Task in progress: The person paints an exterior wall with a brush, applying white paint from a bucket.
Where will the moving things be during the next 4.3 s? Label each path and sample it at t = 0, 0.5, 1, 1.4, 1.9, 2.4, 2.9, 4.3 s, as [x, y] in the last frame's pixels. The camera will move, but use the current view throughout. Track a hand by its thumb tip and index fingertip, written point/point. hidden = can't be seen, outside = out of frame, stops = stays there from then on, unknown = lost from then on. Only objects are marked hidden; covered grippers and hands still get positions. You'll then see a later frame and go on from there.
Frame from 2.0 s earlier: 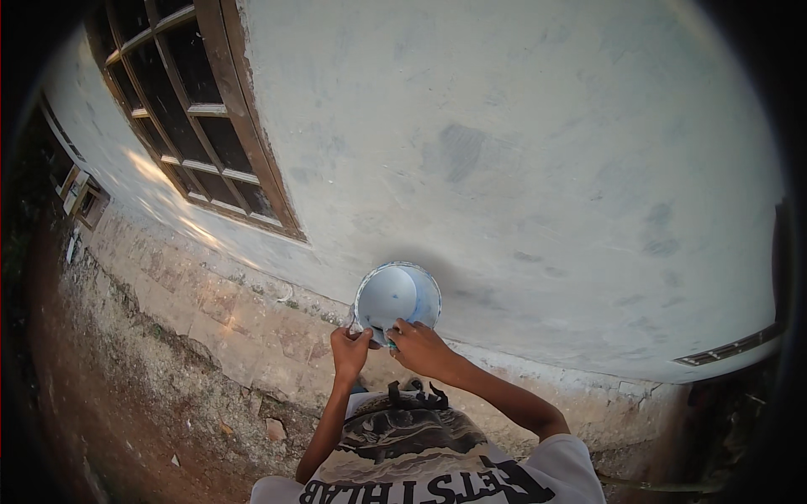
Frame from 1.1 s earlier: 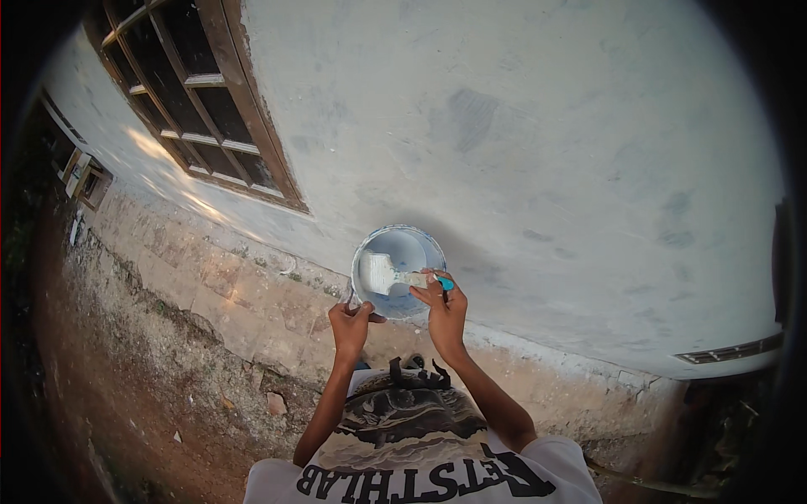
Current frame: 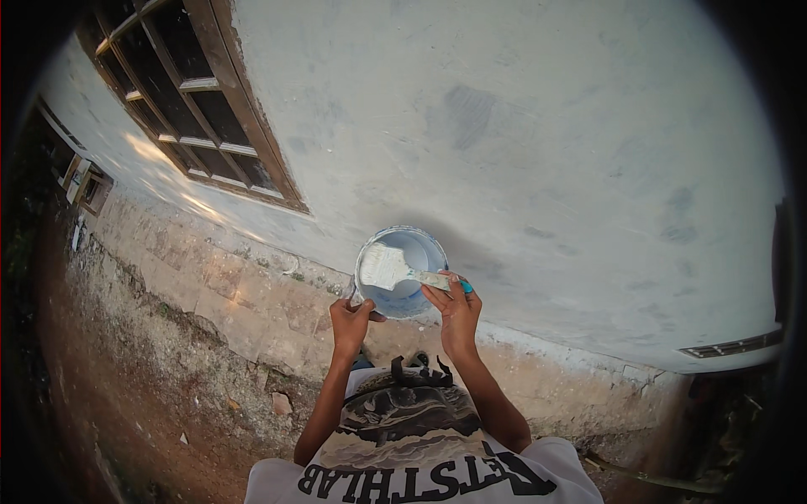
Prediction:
wide paint-covered brush: [407, 272] [419, 277] [425, 287] [424, 280] [480, 185] [532, 158] [483, 141] [492, 174]
left hand: [369, 303]/[368, 302] [370, 300]/[371, 296] [370, 296]/[371, 298] [373, 296]/[372, 296] [378, 295]/[379, 296] [380, 294]/[381, 295] [376, 297]/[377, 298] [383, 298]/[385, 300]
right hand: [455, 278]/[442, 275] [463, 297]/[451, 289] [469, 305]/[454, 300] [455, 308]/[453, 303] [516, 218]/[510, 220] [574, 189]/[567, 211] [528, 170]/[528, 180] [529, 200]/[529, 202]

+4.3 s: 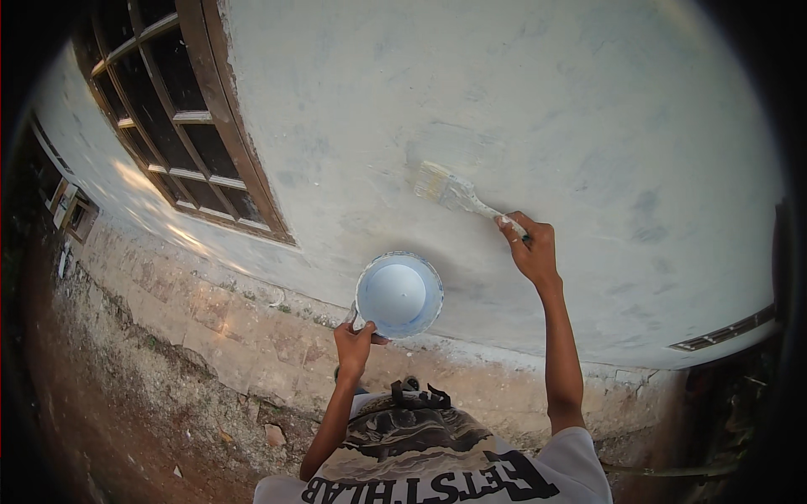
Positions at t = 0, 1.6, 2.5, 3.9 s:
wide paint-covered brush: [467, 199] [558, 181] [533, 154] [434, 195]
right hand: [502, 220]/[503, 222] [592, 208]/[588, 222] [579, 186]/[577, 203] [475, 224]/[477, 208]

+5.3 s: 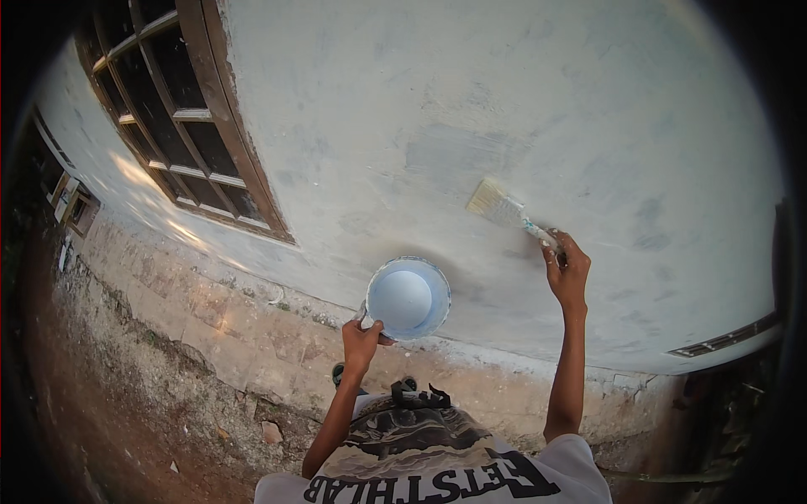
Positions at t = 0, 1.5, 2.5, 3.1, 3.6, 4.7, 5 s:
small light blue paint bucket: [407, 297] [395, 298] [406, 303] [420, 314] [412, 313] [415, 302] [415, 297]
wide paint-covered brush: [513, 215] [481, 223] [503, 281] [409, 323] [415, 315] [433, 295] [431, 285]
left hand: [379, 323]/[379, 323] [368, 323]/[370, 324] [377, 327]/[376, 330] [391, 341]/[387, 345] [384, 341]/[383, 343] [387, 328]/[388, 332] [387, 327]/[386, 325]
right hand: [548, 245]/[552, 235] [520, 251]/[521, 239] [533, 308]/[535, 299] [418, 332]/[421, 317] [440, 327]/[442, 320] [460, 318]/[471, 315] [453, 309]/[464, 305]

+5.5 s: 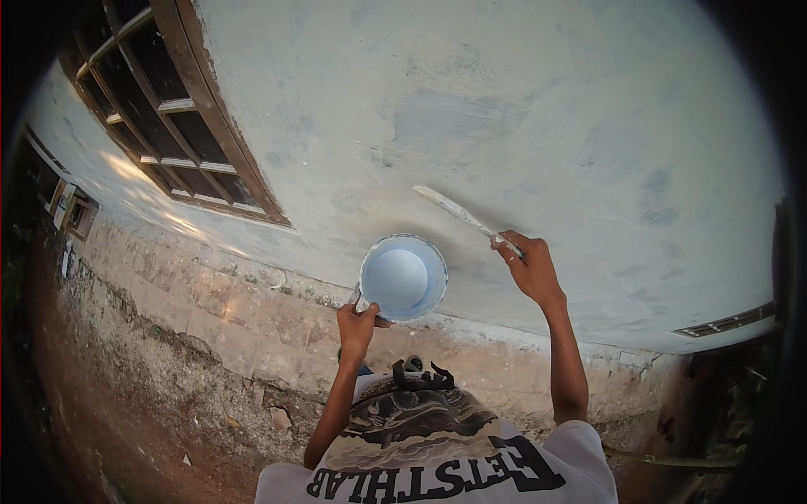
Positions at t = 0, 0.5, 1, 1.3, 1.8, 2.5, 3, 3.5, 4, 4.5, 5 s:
small light blue paint bucket: [403, 277] [407, 280] [409, 277] [412, 279] [415, 281] [424, 286] [426, 292] [432, 298] [431, 300] [421, 301] [403, 291]
wide paint-covered brush: [465, 217] [519, 201] [534, 196] [513, 180] [529, 187] [501, 188] [543, 178] [593, 198] [437, 311] [407, 311] [386, 301]
left hand: [376, 305]/[377, 306] [380, 307]/[379, 306] [381, 304]/[379, 306] [385, 304]/[383, 305] [388, 308]/[386, 309] [398, 314]/[397, 315] [401, 322]/[400, 322] [408, 327]/[407, 328] [408, 330]/[404, 331] [395, 333]/[391, 338] [375, 322]/[372, 327]
right hand: [498, 244]/[498, 243] [554, 228]/[550, 248] [570, 221]/[566, 236] [556, 205]/[555, 220] [571, 212]/[568, 230] [543, 216]/[544, 220] [583, 206]/[580, 219] [628, 228]/[617, 250] [456, 317]/[466, 323] [420, 315]/[429, 323] [395, 305]/[405, 315]

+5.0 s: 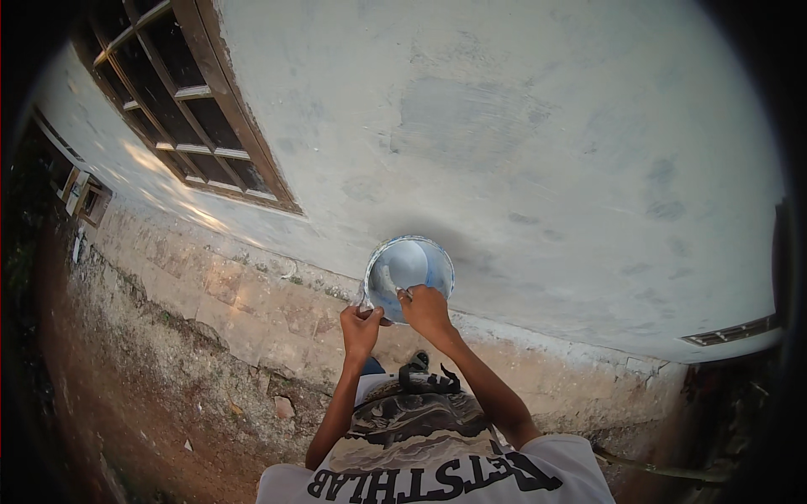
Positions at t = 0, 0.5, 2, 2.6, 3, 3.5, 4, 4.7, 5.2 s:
small light blue paint bucket: [410, 277] [383, 264] [365, 267] [364, 266] [368, 266] [361, 265] [362, 269] [353, 267] [363, 271]
wide paint-covered brush: [392, 287] [381, 267] [438, 162] [438, 163] [406, 125] [383, 238] [354, 270] [367, 259] [437, 160]
left hand: [380, 307]/[377, 312] [355, 292]/[353, 295] [335, 291]/[333, 295] [333, 291]/[335, 290] [337, 288]/[339, 288] [332, 289]/[331, 289] [329, 291]/[328, 295] [324, 288]/[320, 296] [333, 292]/[332, 298]
right hand: [400, 291]/[410, 303] [410, 282]/[401, 297] [476, 199]/[476, 178] [471, 201]/[470, 180] [448, 165]/[446, 141] [421, 264]/[425, 245] [361, 291]/[368, 277] [387, 281]/[388, 282] [467, 190]/[472, 193]

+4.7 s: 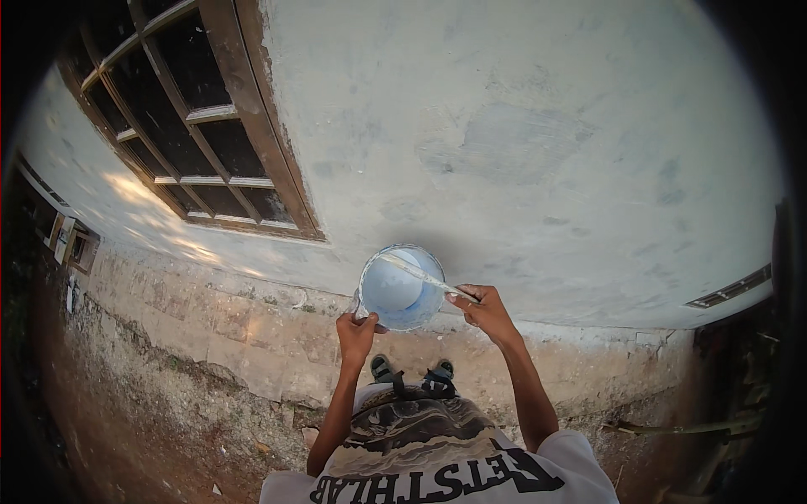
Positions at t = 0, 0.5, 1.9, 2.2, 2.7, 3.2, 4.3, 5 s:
wide paint-covered brush: [425, 277] [487, 175] [517, 146] [499, 130] [431, 286] [396, 293] [461, 213] [520, 146]
right hand: [450, 295]/[447, 296] [520, 201]/[519, 203] [551, 174]/[550, 179] [539, 161]/[541, 164] [456, 297]/[459, 301] [402, 298]/[409, 305] [484, 251]/[487, 258] [555, 177]/[553, 193]

